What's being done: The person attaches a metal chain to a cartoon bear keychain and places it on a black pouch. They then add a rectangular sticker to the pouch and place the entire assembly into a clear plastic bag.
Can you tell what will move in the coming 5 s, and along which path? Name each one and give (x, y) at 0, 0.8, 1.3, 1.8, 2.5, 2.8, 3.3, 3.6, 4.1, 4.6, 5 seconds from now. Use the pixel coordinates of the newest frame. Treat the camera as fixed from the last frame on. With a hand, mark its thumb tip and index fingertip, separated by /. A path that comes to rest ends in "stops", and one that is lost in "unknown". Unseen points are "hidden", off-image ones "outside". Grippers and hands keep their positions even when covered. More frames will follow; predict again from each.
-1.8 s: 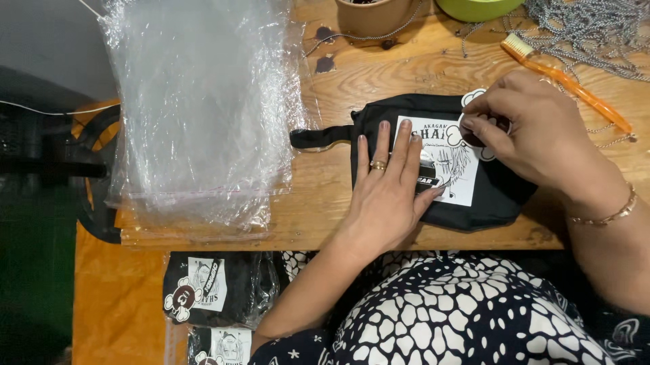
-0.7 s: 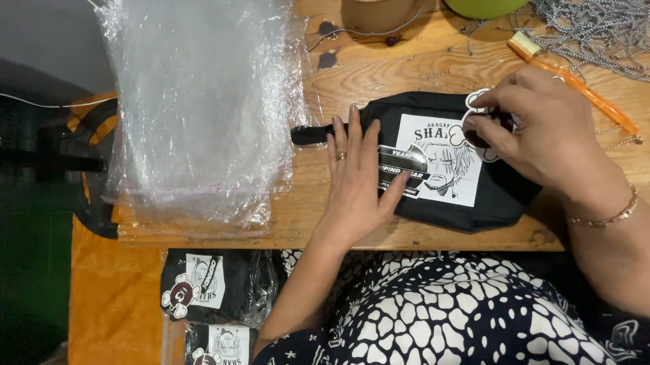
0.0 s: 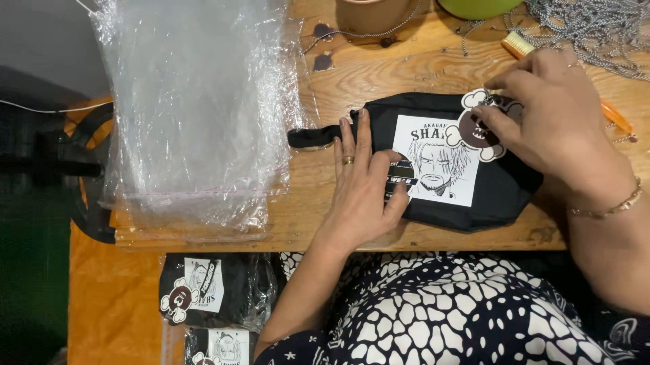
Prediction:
black pouch with white printed patch: (447, 162) (449, 163) (450, 162) (460, 146) (455, 149) (455, 151) (450, 149) (449, 152) (450, 149) (448, 158) (440, 140)
brown cartoon crossbones keychain: (481, 126) (484, 129) (484, 141) (523, 151) (516, 165) (499, 168) (501, 171) (490, 167) (488, 173) (488, 173) (487, 160)
black and white text sticker: (394, 175) (396, 172) (405, 165) (407, 132) (403, 133) (402, 134) (401, 134) (402, 134) (405, 131) (405, 136) (392, 124)
left hand: (398, 187)/(397, 165) (402, 166)/(393, 151) (398, 148)/(393, 125) (391, 87)/(388, 72) (409, 93)/(389, 89) (408, 94)/(389, 96) (410, 89)/(393, 86) (406, 87)/(398, 93) (411, 88)/(401, 87) (418, 95)/(414, 76) (400, 81)/(388, 65)
right hand: (479, 111)/(495, 87) (467, 124)/(491, 86) (446, 115)/(458, 83) (478, 96)/(494, 93) (529, 158)/(533, 118) (491, 176)/(516, 133) (499, 164)/(514, 112) (490, 188)/(504, 132) (482, 119)/(502, 86) (393, 64)/(378, 69) (462, 41)/(438, 75)

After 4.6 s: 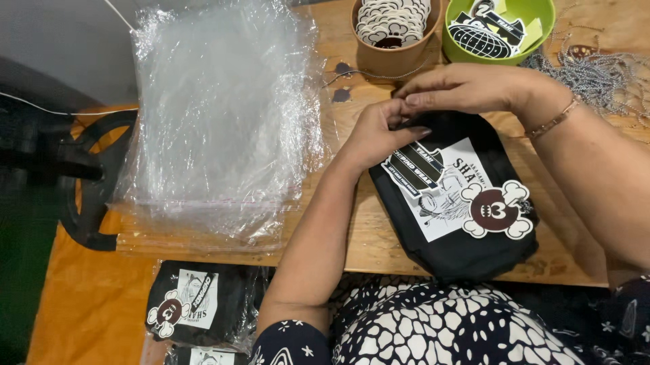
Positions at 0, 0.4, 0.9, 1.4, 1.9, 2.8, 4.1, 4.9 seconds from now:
black pouch with white printed patch: (454, 191) (446, 174) (441, 177) (446, 166) (446, 165) (447, 164) (444, 168) (443, 173)
brown cartoon crossbones keychain: (496, 211) (492, 193) (485, 193) (484, 187) (482, 185) (493, 189) (489, 197) (486, 203)
black and white text sticker: (413, 168) (403, 156) (398, 156) (405, 139) (409, 141) (410, 143) (410, 154) (408, 158)
left hand: (428, 133)/(426, 117) (414, 119)/(403, 105) (408, 120)/(409, 112) (432, 153)/(392, 110) (423, 173)/(403, 123) (405, 136)/(379, 112) (397, 143)/(380, 128) (396, 144)/(377, 129)
right hand: (411, 105)/(395, 107) (469, 91)/(445, 118) (452, 142)/(444, 137) (455, 131)/(452, 129) (454, 133)/(448, 125) (444, 137)/(452, 130) (426, 149)/(449, 130) (427, 152)/(443, 129)

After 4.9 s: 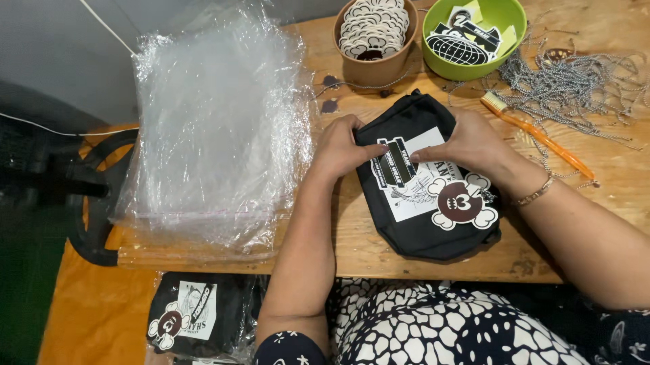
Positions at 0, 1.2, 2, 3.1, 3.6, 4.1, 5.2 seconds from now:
black pouch with white printed patch: (428, 176) (427, 177) (426, 176) (431, 174) (464, 159) (452, 166) (463, 165)
brown cartoon crossbones keychain: (461, 203) (464, 204) (464, 203) (468, 199) (506, 185) (493, 189) (509, 190)
black and white text sticker: (393, 163) (398, 158) (400, 156) (403, 154) (437, 138) (424, 145) (433, 146)
clear plastic bag: hidden hidden (229, 136) (242, 134) (291, 164) (262, 155) (322, 162)
left hand: (381, 150)/(363, 137) (375, 135)/(356, 129) (285, 138)/(278, 137) (294, 145)/(297, 152) (365, 147)/(325, 114) (333, 133)/(281, 108) (342, 131)/(348, 122)
right hand: (409, 157)/(424, 134) (413, 162)/(426, 139) (415, 159)/(427, 133) (419, 160)/(428, 135) (461, 142)/(467, 121) (449, 147)/(452, 125) (458, 146)/(459, 127)

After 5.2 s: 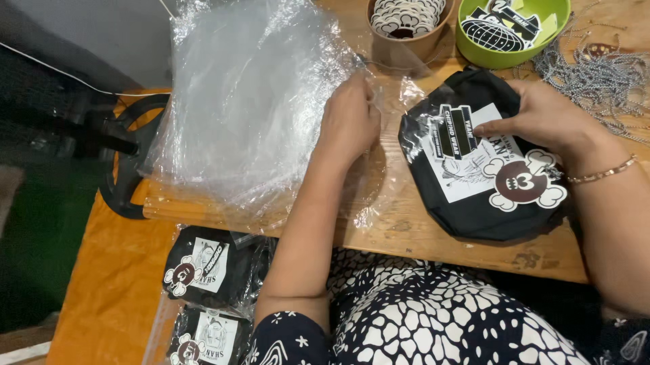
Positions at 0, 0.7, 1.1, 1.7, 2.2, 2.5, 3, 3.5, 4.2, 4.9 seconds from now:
black pouch with white printed patch: (479, 154) (494, 142) (463, 141) (446, 140) (439, 135) (431, 135) (432, 135) (422, 133) (410, 138) (436, 157)
brown cartoon crossbones keychain: (522, 182) (551, 178) (493, 177) (462, 178) (447, 174) (442, 175) (444, 175) (428, 174) (418, 180) (440, 207)
black and white text sticker: (452, 132) (473, 114) (445, 112) (436, 106) (437, 99) (428, 101) (428, 102) (418, 103) (406, 109) (437, 127)
clear plastic bag: (340, 137) (338, 138) (337, 135) (322, 133) (320, 125) (317, 130) (323, 131) (323, 132) (319, 128) (360, 140)
left hand: (363, 108)/(370, 100) (404, 95)/(414, 103) (411, 114)/(402, 105) (429, 118)/(411, 89) (417, 105)/(408, 91) (419, 117)/(387, 95) (433, 123)/(400, 93) (430, 124)/(401, 90) (428, 125)/(400, 100) (469, 148)/(447, 121)
right hand: (477, 134)/(481, 116) (502, 121)/(506, 92) (466, 123)/(472, 99) (452, 121)/(468, 98) (452, 112)/(474, 89) (450, 120)/(453, 106) (458, 115)/(478, 80) (454, 117)/(460, 90) (452, 117)/(462, 99) (459, 108)/(475, 66)

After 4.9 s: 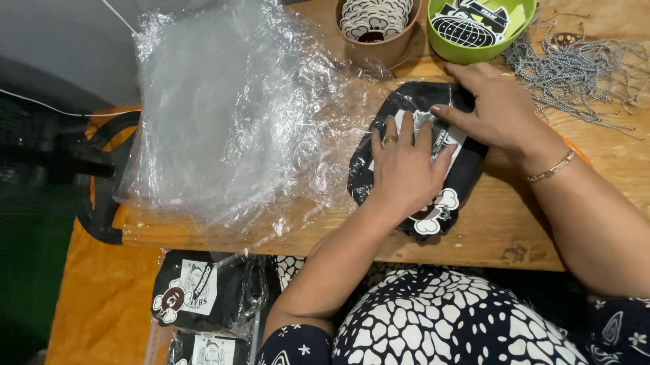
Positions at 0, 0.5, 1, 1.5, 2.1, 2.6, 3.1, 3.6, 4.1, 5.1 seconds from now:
black pouch with white printed patch: (418, 158) (407, 152) (407, 153) (395, 146) (396, 144) (391, 140) (387, 141) (392, 138) (387, 134) (381, 127)
brown cartoon crossbones keychain: (427, 208) (405, 201) (404, 200) (392, 205) (389, 208) (354, 188) (353, 187) (352, 185) (354, 182) (386, 190)
black and white text sticker: (416, 128) (418, 127) (416, 127) (407, 123) (408, 123) (405, 121) (404, 127) (409, 133) (409, 130) (402, 127)
clear plastic bag: (340, 147) (332, 142) (331, 142) (332, 137) (332, 136) (333, 133) (335, 133) (343, 129) (343, 128) (337, 124)
left hand: (449, 148)/(426, 122) (422, 129)/(392, 104) (411, 124)/(390, 103) (450, 156)/(393, 105) (437, 180)/(395, 108) (435, 178)/(407, 111) (440, 174)/(407, 113) (434, 176)/(403, 112) (431, 162)/(408, 122) (429, 165)/(394, 112)
right hand: (437, 107)/(448, 63) (440, 93)/(450, 84) (472, 163)/(436, 102) (453, 152)/(440, 103) (444, 147)/(441, 71) (451, 154)/(443, 89) (444, 112)/(442, 83) (462, 122)/(461, 116) (462, 120)/(474, 113) (445, 106)/(464, 104)

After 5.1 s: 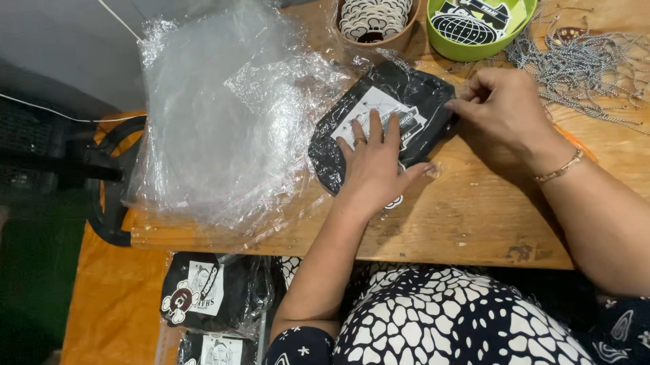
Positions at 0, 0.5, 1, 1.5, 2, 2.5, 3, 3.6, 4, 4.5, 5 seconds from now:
brown cartoon crossbones keychain: (388, 191) (393, 188) (394, 184) (395, 191) (397, 190) (400, 189) (404, 186) (404, 187) (403, 186) (403, 196) hidden
black and white text sticker: (403, 127) (404, 124) (405, 120) (398, 97) (392, 89) (389, 88) (388, 85) (391, 86) (390, 87) (392, 88) (385, 87)
left hand: (430, 164)/(394, 113) (403, 129)/(405, 115) (406, 124)/(407, 105) (418, 141)/(420, 110) (431, 138)/(418, 112) (418, 130)/(393, 113) (419, 127)/(396, 110) (419, 124)/(393, 106) (418, 127)/(394, 111) (452, 147)/(418, 101) (434, 164)/(420, 109)
right hand: (446, 105)/(465, 103) (442, 120)/(473, 90) (414, 155)/(411, 150) (416, 151)/(416, 123) (413, 141)/(401, 106) (417, 148)/(393, 118) (404, 133)/(402, 108) (399, 139)/(405, 110) (415, 133)/(413, 112) (461, 153)/(478, 168) (433, 155)/(446, 167)

